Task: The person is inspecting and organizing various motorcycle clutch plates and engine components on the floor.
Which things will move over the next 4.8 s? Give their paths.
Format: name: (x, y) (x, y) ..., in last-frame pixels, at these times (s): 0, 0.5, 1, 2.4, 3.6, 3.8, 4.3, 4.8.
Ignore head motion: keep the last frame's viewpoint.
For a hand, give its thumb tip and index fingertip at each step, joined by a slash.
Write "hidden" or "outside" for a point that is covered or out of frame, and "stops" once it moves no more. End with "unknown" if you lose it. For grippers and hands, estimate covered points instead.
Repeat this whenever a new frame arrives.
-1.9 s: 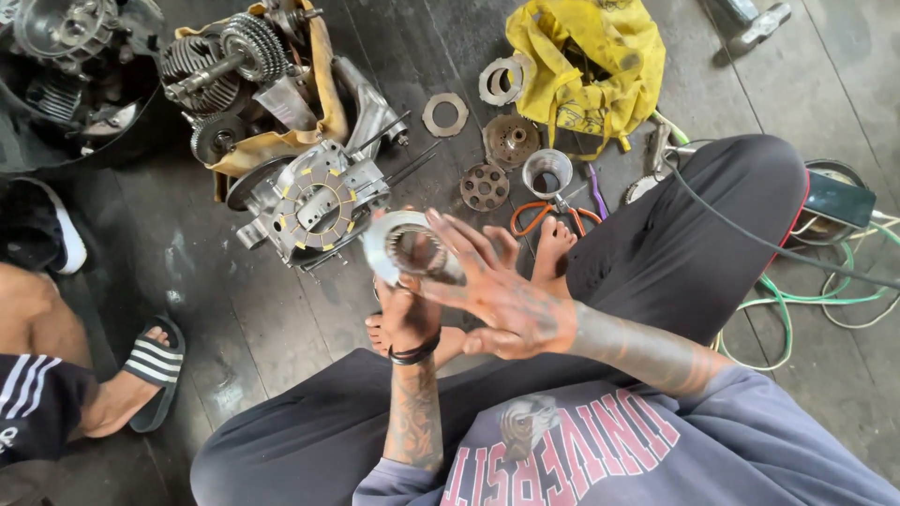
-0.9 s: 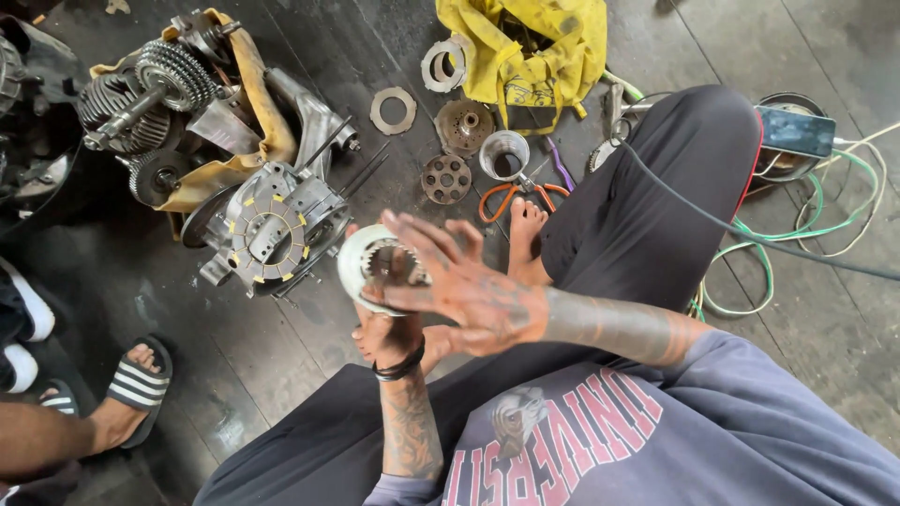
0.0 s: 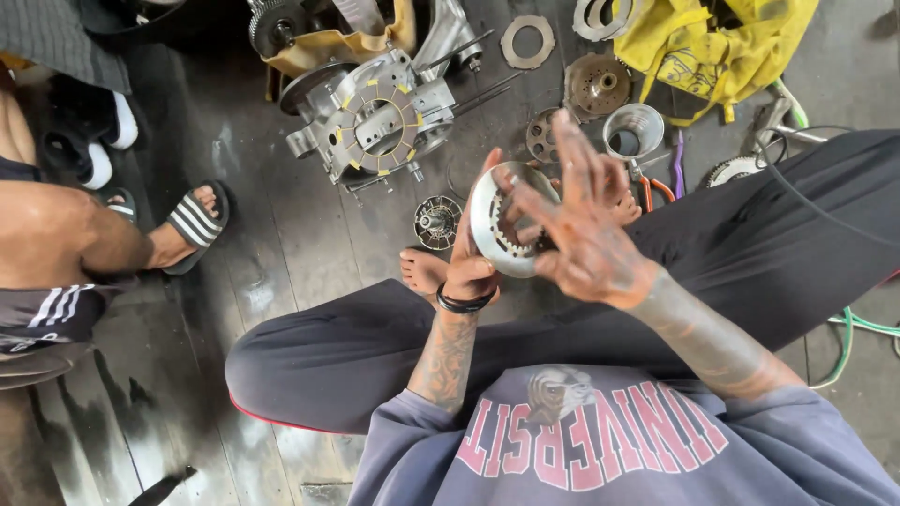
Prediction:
steel clutch plate with inner teeth: (516, 219) (409, 215) (406, 219) (423, 208) (424, 212) (425, 212) (417, 224) (429, 217)
left hand: (493, 267)/(497, 153) (405, 269)/(381, 155) (410, 250)/(395, 194) (438, 231)/(410, 174) (437, 230)/(403, 173) (435, 229)/(402, 173) (422, 226)/(392, 182) (447, 219)/(407, 173)
right hand: (541, 258)/(503, 178) (635, 194)/(590, 136) (549, 167)/(544, 115) (545, 187)/(555, 124) (550, 200)/(561, 134) (553, 200)/(565, 132) (552, 209)/(575, 144) (563, 208)/(597, 137)

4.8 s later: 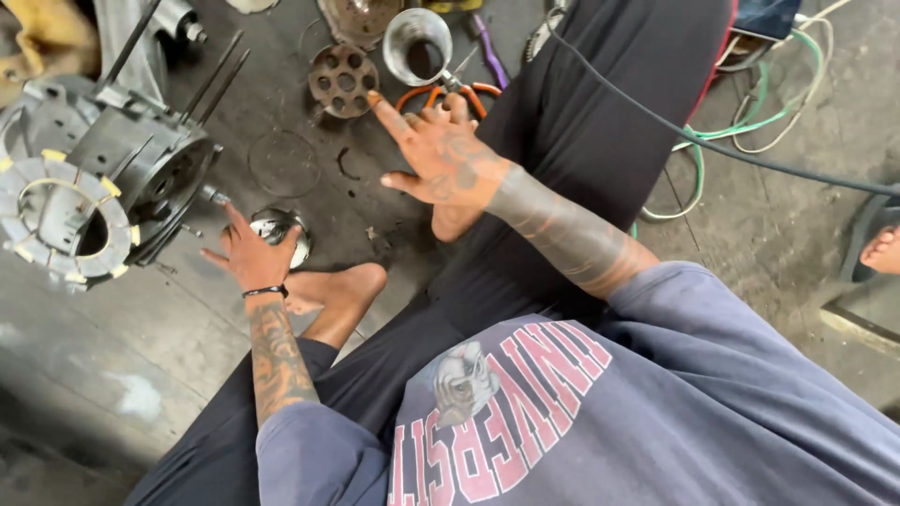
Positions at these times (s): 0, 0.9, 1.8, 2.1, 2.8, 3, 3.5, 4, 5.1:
left hand: (299, 229)/(224, 205) (315, 235)/(239, 201) (316, 231)/(235, 201) (317, 233)/(235, 202) (309, 244)/(237, 213) (275, 248)/(253, 237) (283, 247)/(268, 235) (275, 237)/(270, 230) (267, 240)/(255, 225)
right hand: (389, 179)/(376, 92) (402, 186)/(382, 112) (398, 187)/(372, 114) (400, 190)/(375, 115) (402, 186)/(371, 111) (402, 188)/(379, 114) (402, 188)/(377, 119) (402, 189)/(378, 124) (402, 190)/(377, 134)

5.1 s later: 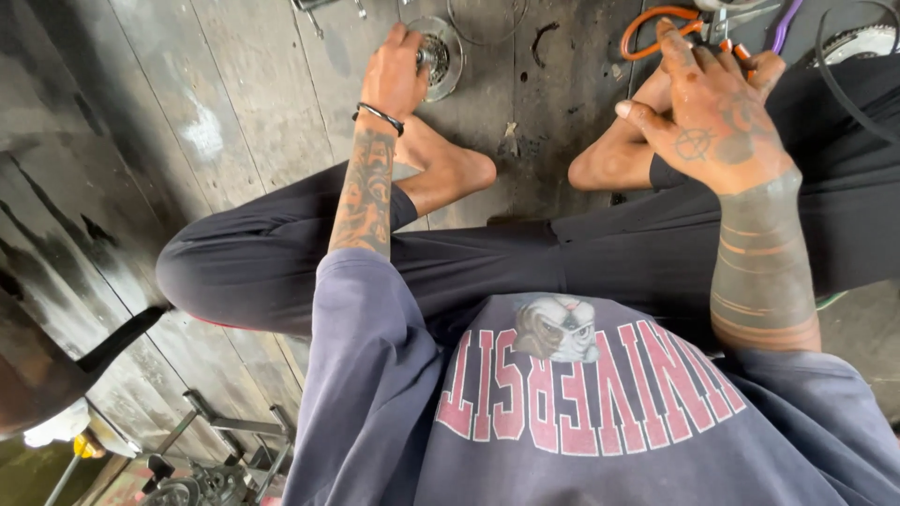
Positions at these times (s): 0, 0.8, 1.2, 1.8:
left hand: (424, 71)/(424, 47) (406, 84)/(381, 59) (410, 87)/(389, 61) (401, 89)/(383, 73)
right hand: (633, 117)/(666, 32) (632, 118)/(663, 70) (636, 112)/(663, 31) (630, 116)/(656, 34)

